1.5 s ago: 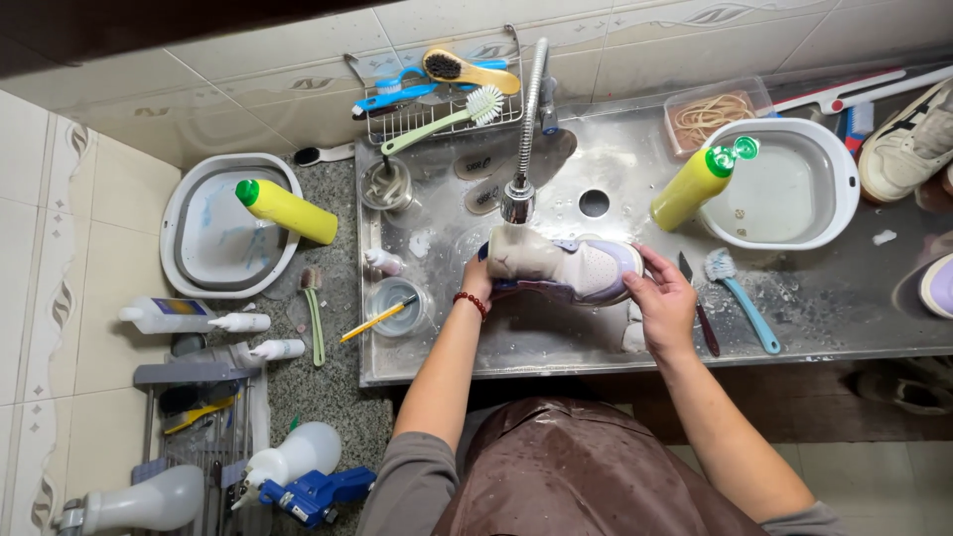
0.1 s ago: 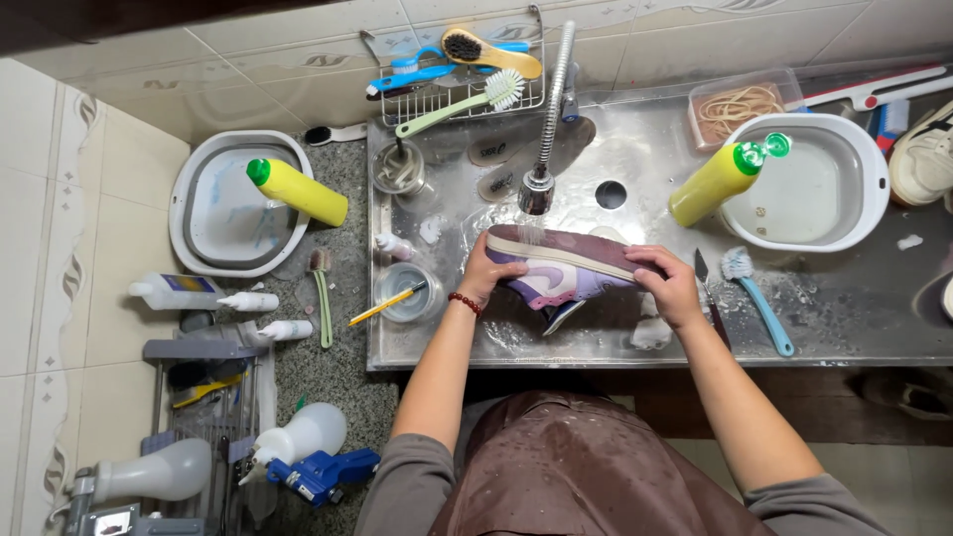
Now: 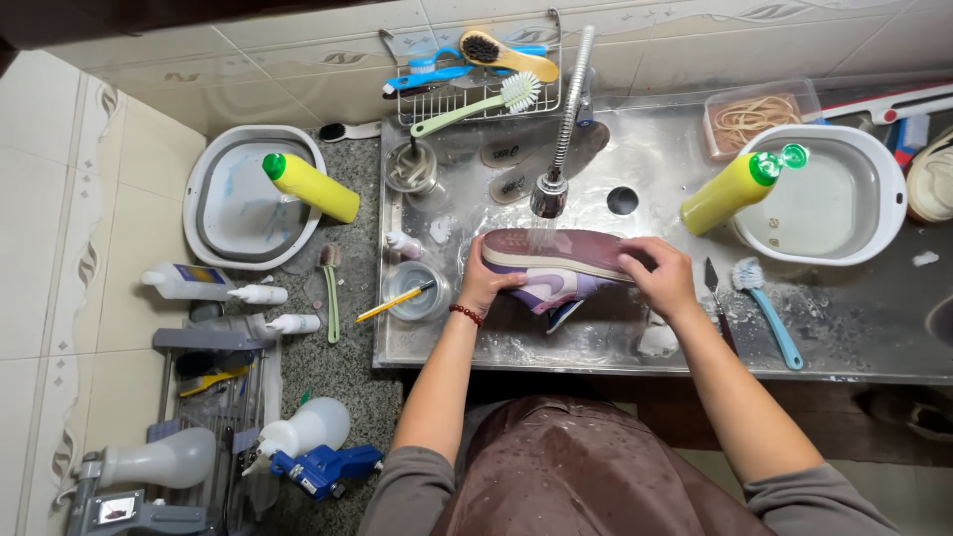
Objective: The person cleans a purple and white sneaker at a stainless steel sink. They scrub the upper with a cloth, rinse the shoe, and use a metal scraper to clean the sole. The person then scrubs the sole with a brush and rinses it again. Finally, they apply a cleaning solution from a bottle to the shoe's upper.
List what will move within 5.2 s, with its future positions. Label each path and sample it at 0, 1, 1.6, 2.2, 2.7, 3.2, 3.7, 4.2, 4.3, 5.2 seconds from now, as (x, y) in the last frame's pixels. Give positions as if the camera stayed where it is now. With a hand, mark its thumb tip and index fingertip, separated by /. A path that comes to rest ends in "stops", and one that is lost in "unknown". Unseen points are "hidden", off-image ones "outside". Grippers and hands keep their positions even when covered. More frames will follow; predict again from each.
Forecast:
purple and white sneaker: (557, 268) (547, 262) (554, 263) (546, 271) (551, 248) (589, 313) (557, 330) (592, 302) (591, 293) (524, 309)
flexible chrome faucet sprayer: (549, 194) (544, 212) stops
left hand: (527, 278)/(501, 233) (526, 291)/(483, 239) (532, 292)/(491, 241) (508, 285)/(485, 260) (503, 273)/(503, 255) (542, 343)/(539, 266) (527, 352)/(528, 284) (537, 344)/(543, 261) (537, 338)/(540, 253) (517, 360)/(474, 296)
right hand: (622, 260)/(623, 246) (534, 215)/(533, 196) (538, 218)/(534, 200) (586, 111)/(588, 132) (602, 204)/(608, 192) (615, 361)/(637, 299) (542, 355)/(562, 314) (582, 299)/(586, 289) (584, 292)/(588, 282) (597, 287)/(584, 267)

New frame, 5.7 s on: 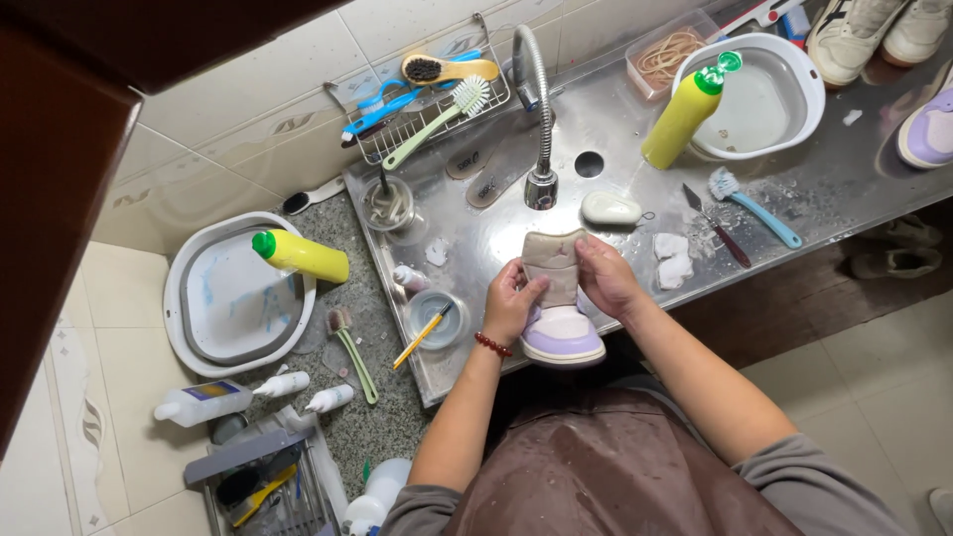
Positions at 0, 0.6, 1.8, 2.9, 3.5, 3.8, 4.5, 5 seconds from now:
purple and white sneaker: (557, 302) (551, 332) (522, 371) (578, 325) (582, 328) (586, 329) stops
small white squeeze bottle of pink solution: (411, 278) (411, 278) (436, 279) (654, 254) (645, 238) (632, 235) (618, 226) (608, 223)
left hand: (545, 280)/(542, 265) (520, 303)/(515, 290) (535, 391)/(508, 380) (573, 306)/(551, 290) (577, 310)/(558, 301) (581, 308)/(562, 300) (583, 311)/(566, 303) (588, 312)/(567, 305)
right hand: (579, 244)/(561, 242) (623, 234)/(629, 237) (435, 297)/(426, 273) (684, 226)/(668, 237) (652, 243)/(645, 226) (633, 232)/(628, 222) (606, 228)/(614, 219) (592, 227)/(602, 218)

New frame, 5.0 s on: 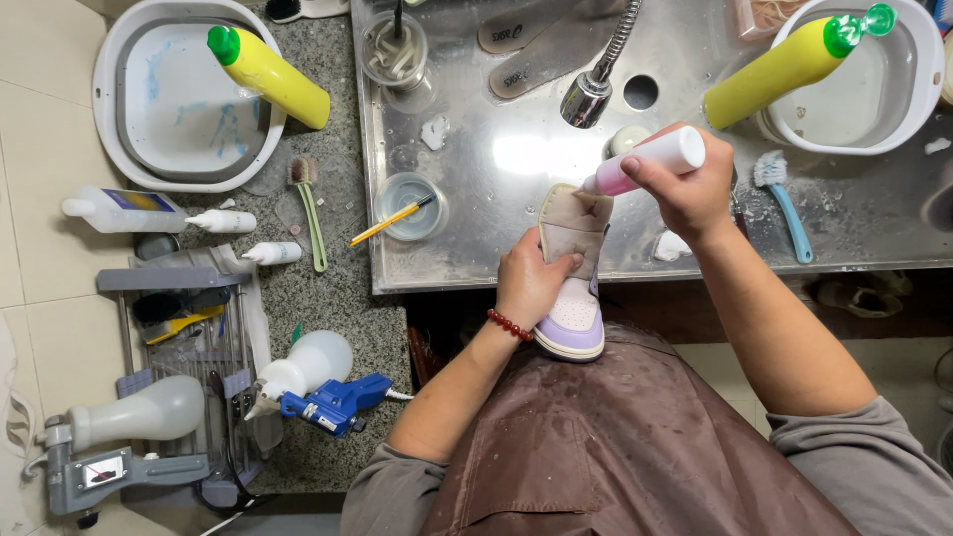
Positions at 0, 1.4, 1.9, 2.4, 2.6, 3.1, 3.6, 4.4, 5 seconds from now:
purple and white sneaker: (572, 278) (560, 274) (562, 272) (563, 274) (560, 273) (560, 270) (560, 265) stops
small white squeeze bottle of pink solution: (646, 164) (637, 208) (635, 217) (632, 217) (630, 227) (640, 238) (648, 233) (645, 228) (649, 206)
left hand: (579, 257)/(558, 240) (547, 250)/(564, 235) (545, 247)/(566, 235) (533, 225)/(568, 225) (529, 220)/(565, 223) (540, 236)/(558, 217) (538, 231)/(549, 209) stops
right hand: (629, 164)/(644, 156) (620, 216)/(629, 203) (619, 226)/(628, 209) (611, 225)/(623, 208) (613, 237)/(621, 217) (625, 246)/(635, 229) (639, 238)/(643, 226) (633, 234)/(639, 219) (636, 212)/(647, 196)

